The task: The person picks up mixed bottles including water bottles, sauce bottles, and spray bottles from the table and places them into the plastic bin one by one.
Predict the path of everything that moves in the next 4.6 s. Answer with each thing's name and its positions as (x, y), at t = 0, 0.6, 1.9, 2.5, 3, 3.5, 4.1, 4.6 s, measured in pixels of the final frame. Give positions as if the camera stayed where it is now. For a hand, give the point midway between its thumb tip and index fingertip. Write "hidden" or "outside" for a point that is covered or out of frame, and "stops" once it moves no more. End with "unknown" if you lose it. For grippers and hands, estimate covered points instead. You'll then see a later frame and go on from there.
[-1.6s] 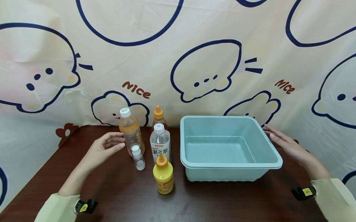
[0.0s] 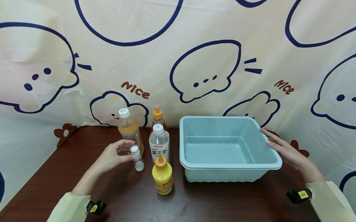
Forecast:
small clear spray bottle with white top: (137, 158) (138, 158) (137, 155) (135, 150) (135, 145) (136, 141) (140, 136) (148, 132)
left hand: (132, 149) (133, 149) (131, 146) (130, 140) (129, 134) (130, 130) (134, 124) (142, 121)

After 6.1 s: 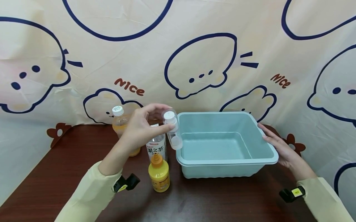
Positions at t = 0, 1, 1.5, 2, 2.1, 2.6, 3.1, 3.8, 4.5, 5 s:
small clear spray bottle with white top: (173, 130) (186, 136) (189, 138) (190, 141) (190, 142) (193, 144) (192, 146) (196, 148) (195, 150) (195, 152)
left hand: (168, 118) (183, 122) (187, 126) (189, 130) (189, 130) (191, 133) (191, 137) (195, 141) (194, 144) (194, 146)

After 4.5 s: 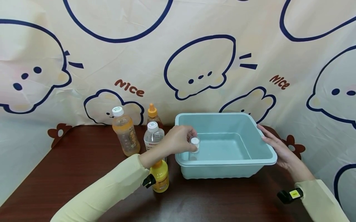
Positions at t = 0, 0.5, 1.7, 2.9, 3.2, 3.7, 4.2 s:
left hand: (193, 144) (193, 146) (192, 152) (189, 151) (188, 151) (193, 151) (193, 151)

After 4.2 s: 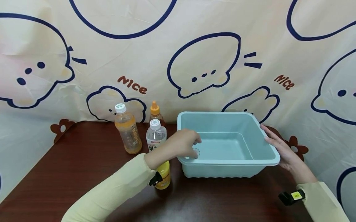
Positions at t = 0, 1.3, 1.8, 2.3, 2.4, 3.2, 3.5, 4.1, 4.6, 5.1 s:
left hand: (195, 149) (185, 139) (177, 137) (171, 138) (169, 138) (163, 145) (161, 149) (160, 154) (160, 157) (161, 159)

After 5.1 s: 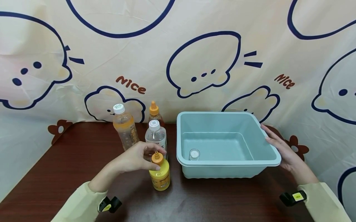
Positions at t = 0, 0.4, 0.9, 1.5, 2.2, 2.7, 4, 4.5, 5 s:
yellow squeeze sauce bottle with orange nozzle: (160, 172) (159, 172) (159, 172) (160, 172) (161, 173) (159, 171) (158, 161) (160, 155) (161, 148)
left hand: (160, 160) (160, 161) (160, 162) (159, 162) (160, 161) (157, 158) (155, 143) (157, 136) (160, 128)

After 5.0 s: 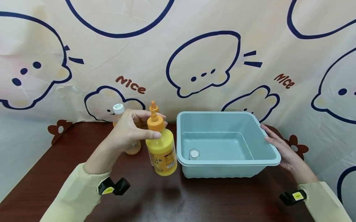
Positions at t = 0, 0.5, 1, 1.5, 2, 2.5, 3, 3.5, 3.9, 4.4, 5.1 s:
yellow squeeze sauce bottle with orange nozzle: (161, 147) (166, 137) (172, 131) (176, 125) (180, 120) (187, 117) (190, 115) (193, 117) (195, 118) (195, 122) (195, 126)
left hand: (160, 127) (166, 115) (171, 109) (174, 102) (179, 97) (186, 95) (191, 95) (194, 97) (196, 99) (198, 104) (197, 111)

